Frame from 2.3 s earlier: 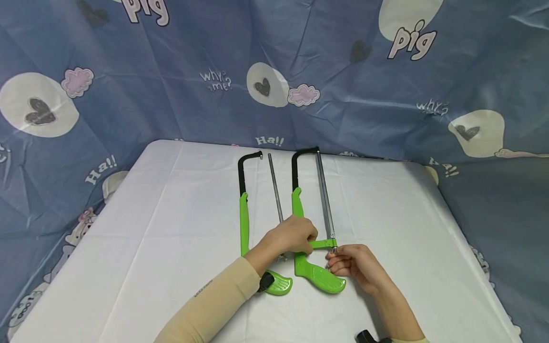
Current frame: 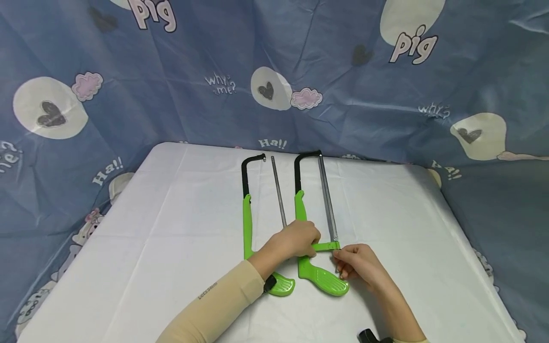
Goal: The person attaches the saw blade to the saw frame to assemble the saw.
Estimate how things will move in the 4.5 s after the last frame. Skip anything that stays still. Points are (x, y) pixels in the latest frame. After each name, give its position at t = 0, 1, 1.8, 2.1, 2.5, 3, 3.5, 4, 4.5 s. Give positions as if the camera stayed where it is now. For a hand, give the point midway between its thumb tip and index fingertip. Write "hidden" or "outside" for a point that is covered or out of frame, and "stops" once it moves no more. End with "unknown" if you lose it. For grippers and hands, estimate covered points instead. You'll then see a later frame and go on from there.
left hand: (307, 252) (309, 253) (309, 251) (306, 245) (297, 238) (282, 231) (265, 226) (258, 226) (249, 225)
right hand: (327, 258) (335, 259) (336, 257) (336, 249) (329, 243) (315, 238) (301, 234) (287, 236) (279, 234)

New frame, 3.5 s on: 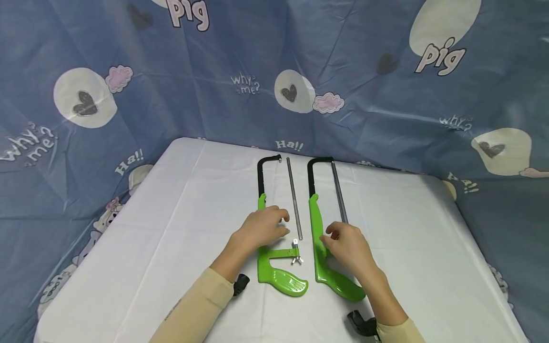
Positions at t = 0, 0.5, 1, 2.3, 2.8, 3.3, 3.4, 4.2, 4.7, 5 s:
left hand: (282, 226) (275, 225) (266, 224) stops
right hand: (318, 235) (303, 237) (295, 235) stops

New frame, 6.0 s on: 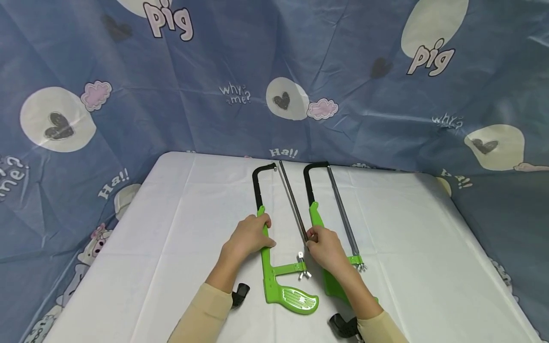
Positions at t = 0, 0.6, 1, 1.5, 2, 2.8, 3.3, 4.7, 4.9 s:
thin metal saw blade: (294, 202) (290, 205) (290, 206) (290, 206) (289, 205) (287, 207) (287, 208) (287, 209) (289, 212)
right hand: (302, 240) (300, 242) (301, 243) (301, 241) (299, 242) (293, 245) (293, 245) (300, 270) (301, 268)

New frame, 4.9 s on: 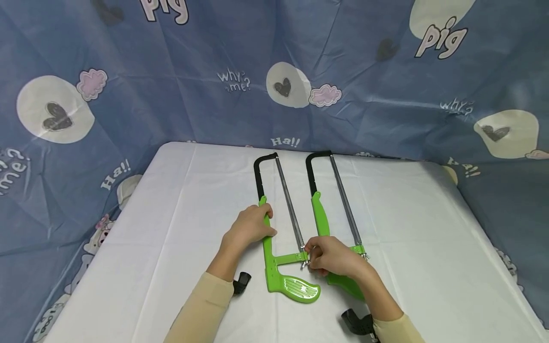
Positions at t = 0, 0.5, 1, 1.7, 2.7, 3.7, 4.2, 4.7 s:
right hand: (302, 259) (305, 267) (303, 271) (306, 268) (306, 270) (305, 278) (307, 275) (309, 276)

